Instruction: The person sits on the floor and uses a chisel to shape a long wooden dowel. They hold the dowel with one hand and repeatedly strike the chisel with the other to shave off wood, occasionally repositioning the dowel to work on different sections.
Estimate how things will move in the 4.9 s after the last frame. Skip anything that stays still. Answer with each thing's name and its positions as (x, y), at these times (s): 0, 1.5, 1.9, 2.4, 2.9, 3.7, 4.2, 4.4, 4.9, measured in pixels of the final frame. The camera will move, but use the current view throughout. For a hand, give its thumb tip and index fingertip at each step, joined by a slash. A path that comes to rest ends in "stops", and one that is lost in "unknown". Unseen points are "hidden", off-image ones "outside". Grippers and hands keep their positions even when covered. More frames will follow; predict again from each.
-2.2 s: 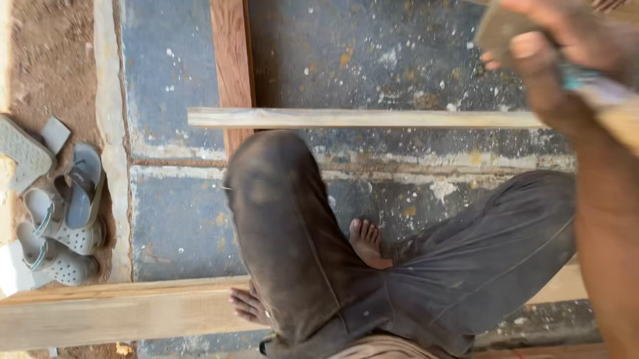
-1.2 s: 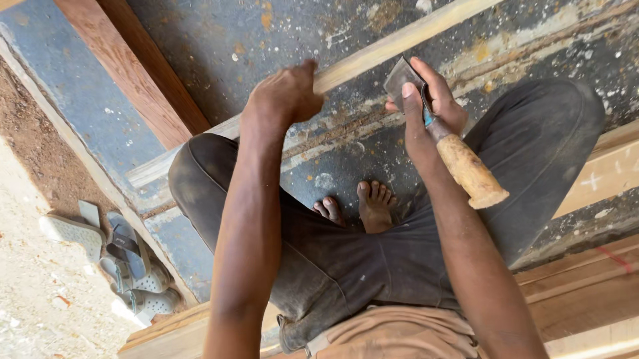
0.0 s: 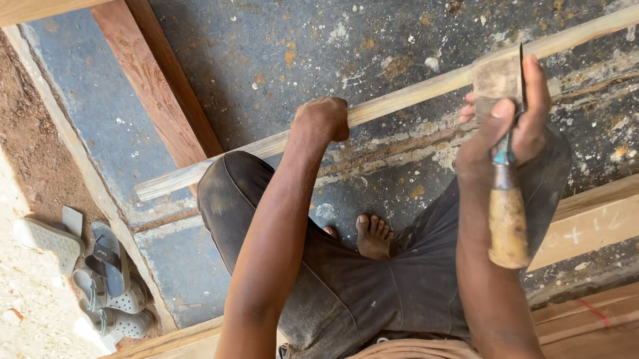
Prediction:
wide chisel with wooden handle: (504, 165) (511, 138) (522, 132) (502, 111) (501, 128) (499, 93) (513, 108) (506, 117) (523, 94)
long thin pale wooden dowel: (404, 98) (414, 95) (413, 92) (406, 87) (408, 94) (405, 82) (411, 87) (408, 94) (405, 89)
left hand: (334, 133)/(338, 119) (324, 130)/(329, 102) (321, 128)/(327, 101) (319, 132)/(326, 107) (320, 129)/(328, 111) (321, 133)/(327, 113) (321, 134)/(327, 112) (320, 136)/(327, 113) (320, 134)/(326, 117)
right hand: (493, 101)/(518, 70) (507, 79)/(521, 49) (520, 64)/(535, 38) (499, 62)/(508, 43) (497, 60)/(508, 38) (482, 58)/(487, 39) (508, 57)/(517, 38) (520, 58)/(533, 36) (519, 52)/(526, 34)

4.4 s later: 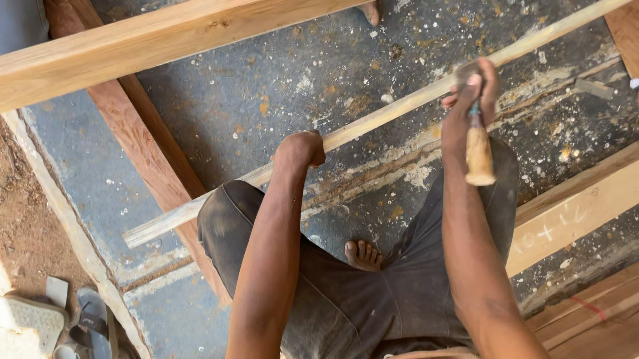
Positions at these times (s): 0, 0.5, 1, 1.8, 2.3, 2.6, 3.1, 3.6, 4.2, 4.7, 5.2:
wide chisel with wooden handle: (476, 125) (487, 103) (489, 98) (477, 92) (472, 108) (464, 105) (466, 118) (453, 129) (452, 119) (447, 134) (439, 141)
left hand: (308, 158)/(313, 137) (308, 156)/(314, 141) (310, 157)/(314, 149) (310, 155)/(317, 143) (310, 155)/(320, 144) (313, 154)/(321, 145) (315, 152)/(321, 144) (316, 151)/(323, 144) (317, 150)/(323, 147) (324, 151)/(328, 146) (327, 149)/(328, 141)
right hand: (478, 72)/(486, 53) (475, 67)/(480, 52) (477, 73)/(479, 60) (462, 70)/(462, 57) (449, 70)/(448, 60) (436, 75)/(435, 61) (438, 71)/(432, 61) (436, 73)/(435, 56) (420, 83)/(416, 71) (425, 85)/(422, 70) (413, 89)/(407, 78)

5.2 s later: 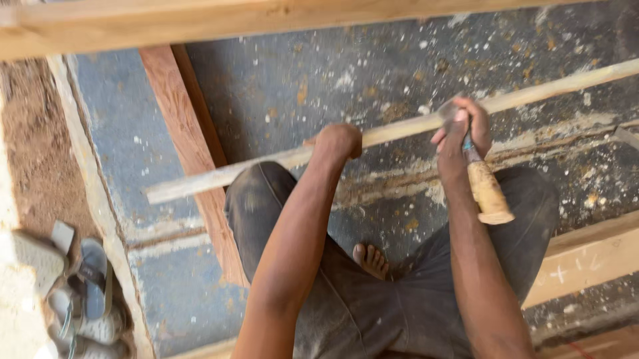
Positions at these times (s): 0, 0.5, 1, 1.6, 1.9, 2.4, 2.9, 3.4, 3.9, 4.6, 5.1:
wide chisel with wooden handle: (474, 160) (473, 159) (459, 159) (448, 159) (449, 158) (428, 166) (444, 171) (451, 174) (451, 158) (479, 169) (473, 161)
long thin pale wooden dowel: (415, 126) (417, 121) (415, 124) (414, 118) (409, 117) (415, 117) (418, 114) (415, 118) (411, 115) (416, 114) (418, 112)
left hand: (353, 147)/(354, 140) (356, 143)/(357, 136) (358, 142)/(357, 138) (357, 141)/(360, 134) (357, 140)/(359, 134) (355, 137)/(359, 131) (357, 145)/(359, 139) (357, 136)/(363, 128) (351, 132)/(363, 122) (354, 137)/(366, 123) (355, 131)/(368, 116)
right hand: (459, 103)/(453, 92) (462, 98)/(457, 88) (445, 101)/(439, 93) (431, 105)/(426, 93) (427, 105)/(423, 94) (412, 119)/(407, 109) (424, 122)/(418, 110) (434, 116)/(430, 103) (438, 107)/(432, 97) (474, 109)/(470, 94) (470, 100)/(469, 89)

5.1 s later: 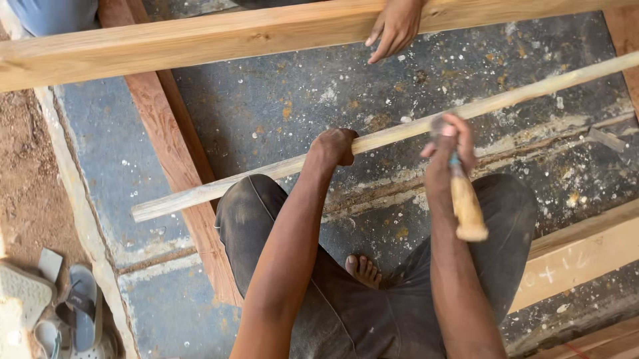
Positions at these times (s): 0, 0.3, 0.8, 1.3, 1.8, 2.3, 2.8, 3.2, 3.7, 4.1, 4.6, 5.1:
wide chisel with wooden handle: (458, 175) (470, 181) (453, 175) (438, 167) (442, 149) (441, 169) (439, 180) (421, 157) (428, 165) (420, 173) (409, 162) (414, 166)
long thin pale wooden dowel: (404, 131) (404, 140) (401, 140) (403, 136) (402, 123) (401, 124) (400, 130) (394, 122) (397, 120) (398, 133) (391, 124) (390, 124)
right hand: (452, 118)/(450, 109) (471, 125)/(467, 114) (449, 124)/(442, 116) (425, 132)/(423, 123) (430, 125)/(424, 119) (422, 131)/(418, 123) (429, 130)/(423, 125) (411, 131)/(406, 126) (408, 130)/(404, 128) (406, 125)/(403, 122) (395, 131)/(392, 132) (391, 132)/(387, 134)

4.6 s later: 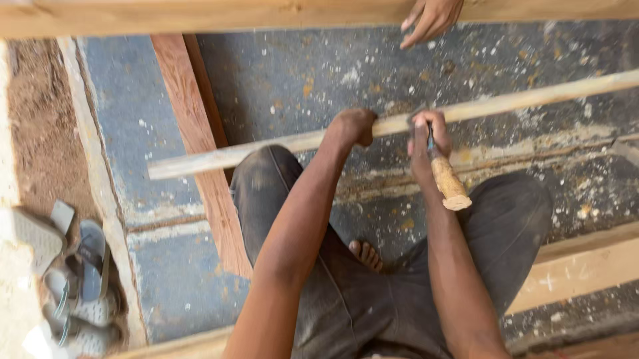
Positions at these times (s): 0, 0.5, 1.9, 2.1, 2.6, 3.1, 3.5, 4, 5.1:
wide chisel with wooden handle: (437, 160) (442, 164) (436, 171) (433, 171) (416, 167) (432, 187) (427, 184) (412, 167) (420, 162)
left hand: (365, 140)/(376, 132) (361, 142)/(370, 133) (360, 145)/(361, 135) (359, 143)/(360, 132) (352, 149)/(354, 145) (352, 142)/(348, 134) (349, 140)/(345, 132) (342, 146)/(343, 135) (339, 145)/(342, 138)
right hand: (426, 126)/(422, 127) (421, 127)/(416, 128) (423, 124)/(416, 125) (416, 120)/(410, 122) (408, 127)/(403, 127) (413, 139)/(410, 136) (416, 137)/(411, 134) (399, 128)/(394, 128) (413, 125)/(407, 131)

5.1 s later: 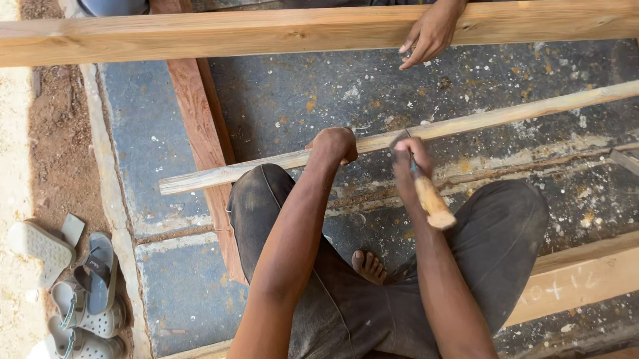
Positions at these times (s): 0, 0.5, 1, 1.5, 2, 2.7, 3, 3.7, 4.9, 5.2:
wide chisel with wooden handle: (420, 177) (444, 186) (444, 185) (446, 168) (461, 161) (447, 182) (446, 184) (442, 157) (403, 206) (384, 186)
long thin pale wooden dowel: (419, 133) (414, 135) (418, 140) (419, 132) (422, 123) (417, 143) (419, 139) (417, 118) (401, 146) (401, 146)
left hand: (342, 161)/(346, 154) (347, 160)/(348, 149) (349, 157)/(349, 146) (351, 160)/(349, 150) (351, 161)/(350, 148) (354, 156)/(353, 146) (355, 155)/(355, 144) (353, 156)/(352, 146) (320, 119)/(318, 118) (314, 121)/(312, 121)
right hand: (412, 142)/(407, 147) (429, 136)/(423, 142) (432, 130)/(427, 135) (435, 135)/(428, 140) (447, 128)/(442, 137) (431, 133)/(425, 139) (430, 130)/(424, 135) (419, 128)/(416, 137) (382, 163)/(389, 137) (355, 151)/(360, 130)

